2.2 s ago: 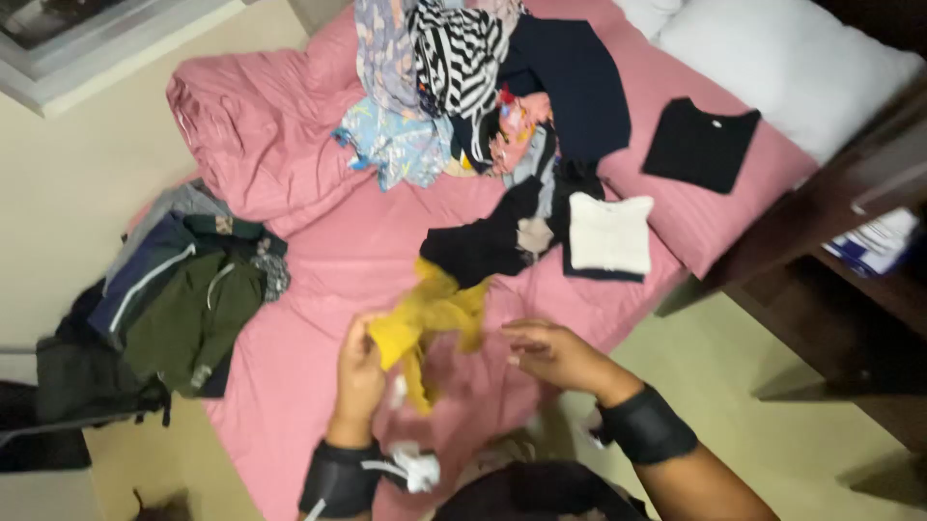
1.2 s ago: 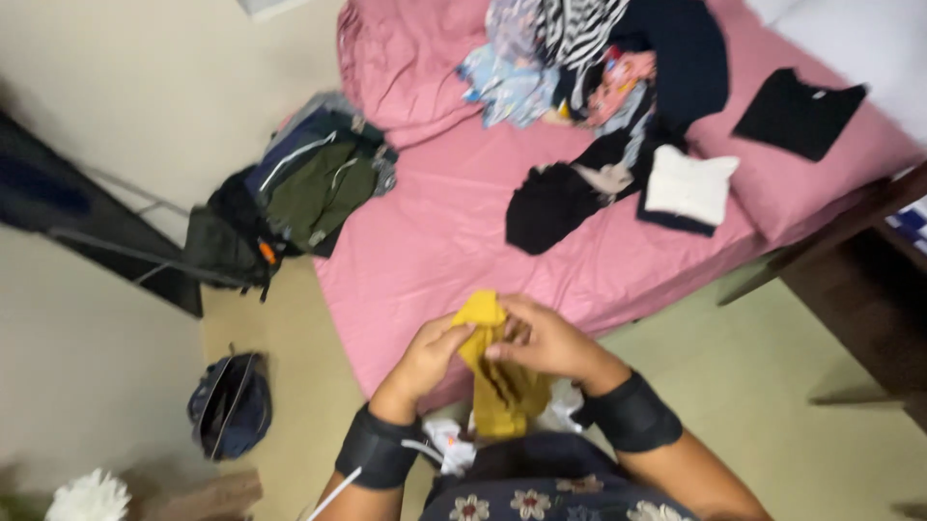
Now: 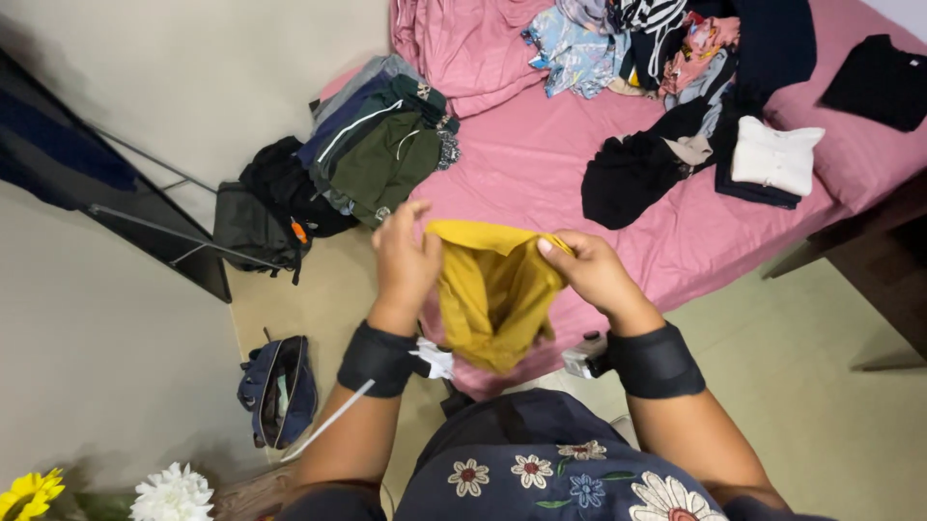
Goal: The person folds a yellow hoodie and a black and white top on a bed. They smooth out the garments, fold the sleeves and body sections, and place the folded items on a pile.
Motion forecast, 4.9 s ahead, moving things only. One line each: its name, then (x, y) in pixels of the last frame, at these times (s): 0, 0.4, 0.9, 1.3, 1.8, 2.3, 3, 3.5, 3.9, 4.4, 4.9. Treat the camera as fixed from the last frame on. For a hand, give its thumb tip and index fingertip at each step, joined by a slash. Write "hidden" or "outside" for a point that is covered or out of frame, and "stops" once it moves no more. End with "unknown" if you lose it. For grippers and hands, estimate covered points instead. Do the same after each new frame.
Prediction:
yellow top: (492, 289) (500, 290) (494, 269) (496, 266) (486, 288) (477, 267) (483, 275) (509, 263) (520, 270) (522, 256) (530, 265)
left hand: (429, 228)/(427, 204) (491, 279)/(495, 262) (492, 318)/(499, 315) (493, 267)/(480, 242) (476, 247)/(482, 249) (454, 233)/(464, 229) (450, 220)/(452, 211) (509, 270)/(500, 250) (457, 262)/(455, 252) (523, 273)/(518, 253) (512, 258)/(507, 253)
right hand: (541, 247)/(536, 255) (497, 236)/(484, 241) (512, 207)/(496, 210) (501, 220)/(484, 227) (523, 241)/(520, 230) (504, 263)/(503, 253) (507, 268)/(506, 270) (524, 239)/(512, 236) (571, 213)/(560, 213) (530, 224)/(514, 215) (558, 210)/(551, 198)

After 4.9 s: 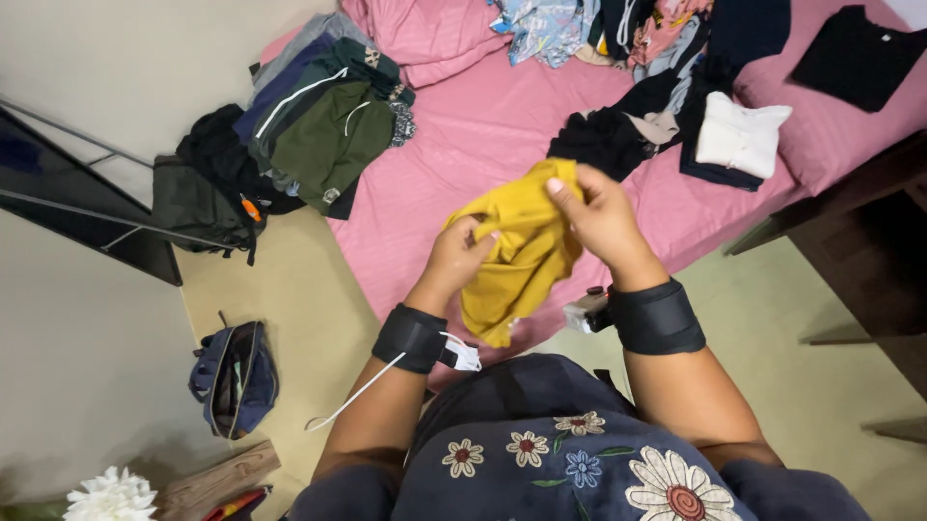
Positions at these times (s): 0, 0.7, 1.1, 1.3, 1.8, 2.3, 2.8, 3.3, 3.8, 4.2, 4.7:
yellow top: (519, 246) (512, 222) (520, 251) (517, 253) (514, 255) (522, 266) (511, 266) (514, 251) (531, 242) (520, 247) (534, 233)
left hand: (499, 239)/(493, 234) (485, 191)/(497, 189) (467, 198)/(472, 223) (463, 206)/(473, 220) (492, 236)/(514, 233) (510, 232)/(526, 225) (504, 231)/(513, 236) (466, 230)/(480, 228) (436, 219)/(435, 214) (427, 210)/(433, 211) (386, 230)/(381, 231)
right hand: (550, 189)/(542, 175) (538, 230)/(538, 230) (551, 192)/(542, 198) (547, 196)/(533, 188) (517, 243)/(524, 207) (532, 225)/(517, 202) (517, 249)/(517, 198) (555, 213)/(564, 173) (565, 205)/(575, 160) (568, 198)/(576, 154) (593, 178)/(605, 139)

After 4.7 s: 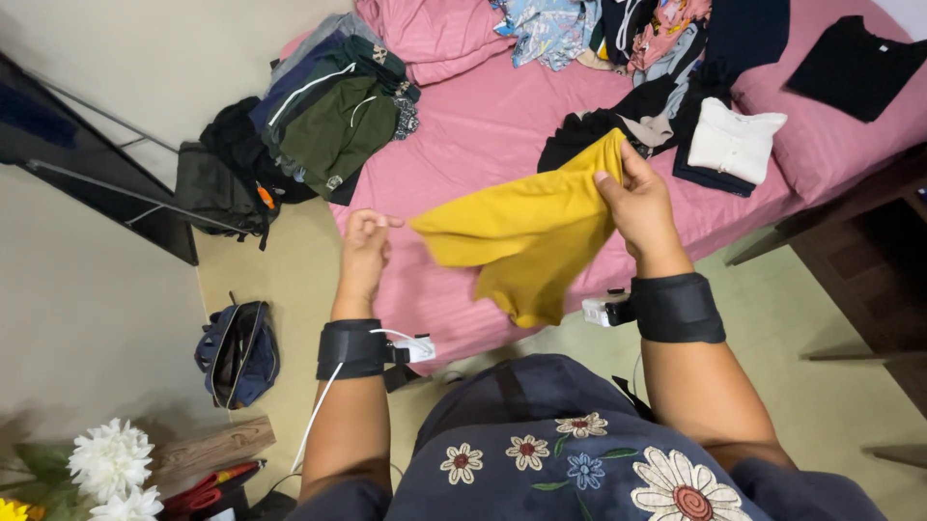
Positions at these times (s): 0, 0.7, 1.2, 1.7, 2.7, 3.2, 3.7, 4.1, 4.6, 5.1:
yellow top: (536, 229) (490, 250) (486, 251) (501, 272) (492, 267) (506, 278) (510, 286) (505, 285) (510, 287) (523, 287)
left hand: (391, 221)/(386, 221) (485, 191)/(496, 192) (466, 196)/(478, 187) (483, 238)/(457, 204) (478, 214)/(499, 211) (500, 274)/(487, 250) (507, 255)/(511, 254) (509, 245)/(510, 249) (510, 244)/(513, 250) (536, 276)/(530, 250)
right hand: (597, 175)/(610, 138) (528, 214)/(517, 169) (519, 256)/(507, 235) (511, 244)/(511, 237) (515, 263)/(523, 255) (528, 228)/(526, 235) (529, 242)/(527, 235) (524, 275)/(517, 252) (522, 269)/(527, 275) (535, 252)/(536, 258)

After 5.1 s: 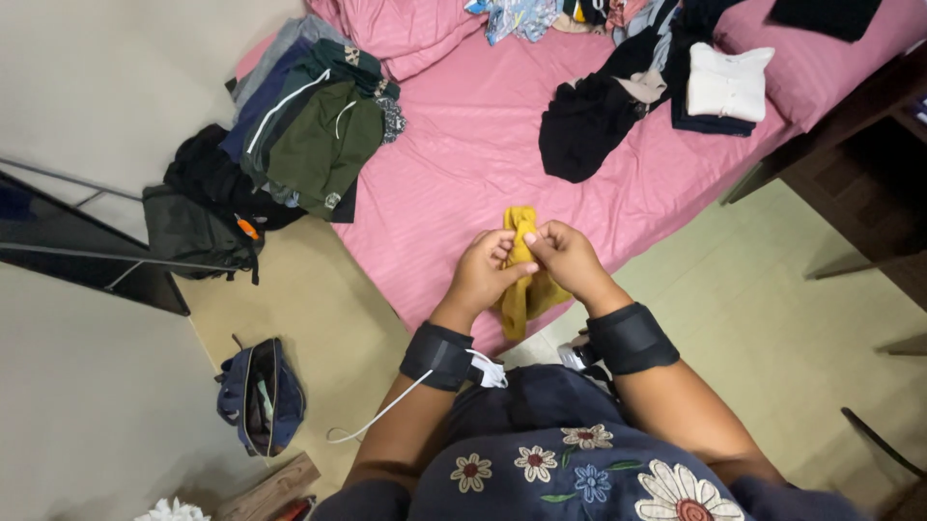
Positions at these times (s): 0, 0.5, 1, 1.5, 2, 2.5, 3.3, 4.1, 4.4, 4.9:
yellow top: (523, 278) (525, 279) (517, 271) (514, 253) (501, 249) (510, 260) (514, 270) (485, 229) (485, 231) (522, 242)
left hand: (534, 265)/(523, 239) (515, 250)/(514, 252) (503, 238)/(514, 237) (479, 229)/(489, 223) (455, 215)/(474, 205) (520, 260)/(495, 225) (515, 259)/(510, 244) (467, 216)/(489, 212) (429, 206)/(434, 212) (488, 268)/(481, 243)
right hand: (529, 239)/(531, 245) (529, 235)/(526, 241) (516, 249)/(517, 241) (553, 230)/(546, 226) (525, 244)/(539, 216) (536, 218)/(526, 229) (521, 219)/(506, 218) (498, 278)/(504, 258) (537, 228)/(535, 237) (560, 188)/(545, 192)

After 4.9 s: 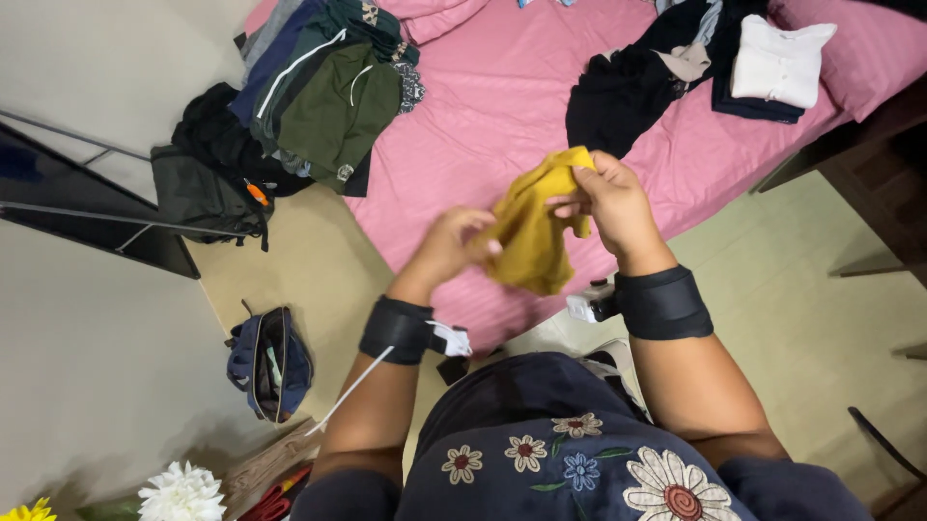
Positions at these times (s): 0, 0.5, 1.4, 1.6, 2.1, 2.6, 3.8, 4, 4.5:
yellow top: (536, 221) (515, 196) (509, 235) (513, 245) (520, 250) (514, 227) (478, 163) (491, 160) (474, 160)
left hand: (498, 247)/(492, 220) (492, 216)/(496, 210) (478, 193)/(485, 203) (511, 224)/(502, 205) (497, 256)/(492, 239) (471, 168)/(480, 161) (282, 114)/(283, 101) (277, 112)/(281, 98) (302, 126)/(304, 107)
right hand: (579, 165)/(563, 169) (545, 178)/(541, 153) (517, 231)/(511, 231) (521, 224)/(514, 229) (549, 208)/(541, 210) (565, 231)/(560, 218) (684, 119)/(698, 112) (698, 95)/(705, 92) (643, 91)/(634, 77)

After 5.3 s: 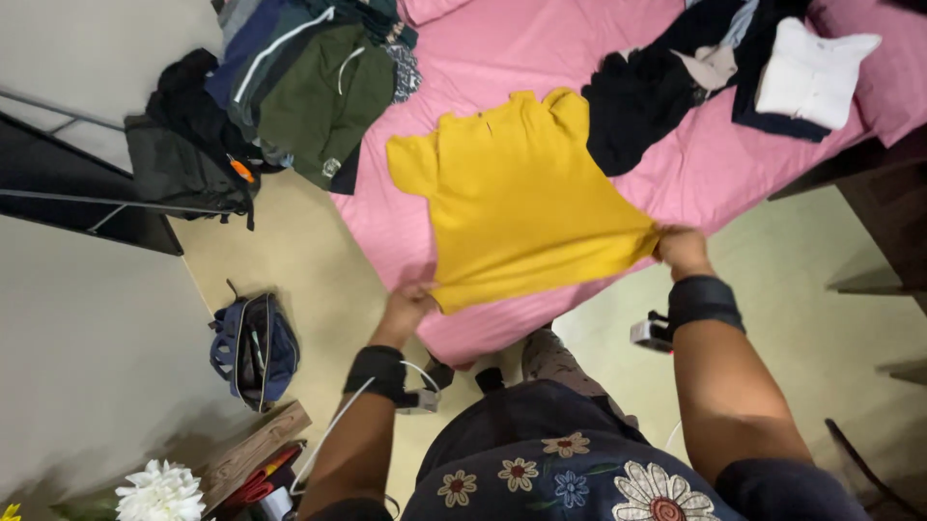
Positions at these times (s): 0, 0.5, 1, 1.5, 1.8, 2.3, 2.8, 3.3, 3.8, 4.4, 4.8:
yellow top: (514, 203) (515, 200) (519, 191) (526, 198) (538, 231) (556, 184) (470, 57) (514, 187) (514, 202) (520, 218) (523, 211)
left hand: (433, 295)/(439, 283) (460, 301)/(465, 290) (523, 273)/(518, 264) (492, 269)/(494, 257) (452, 277)/(448, 269) (382, 155)/(402, 156) (332, 128)/(330, 116) (440, 293)/(435, 284) (421, 282)/(415, 273) (415, 271)/(410, 276) (399, 269)/(401, 273)
right hand: (658, 229)/(652, 227) (625, 249)/(638, 238) (517, 275)/(518, 262) (565, 278)/(556, 263) (639, 274)/(631, 257) (683, 129)/(681, 124) (675, 97)/(680, 77) (626, 269)/(625, 260) (628, 266)/(627, 258) (618, 259)/(619, 254) (632, 255)/(636, 254)

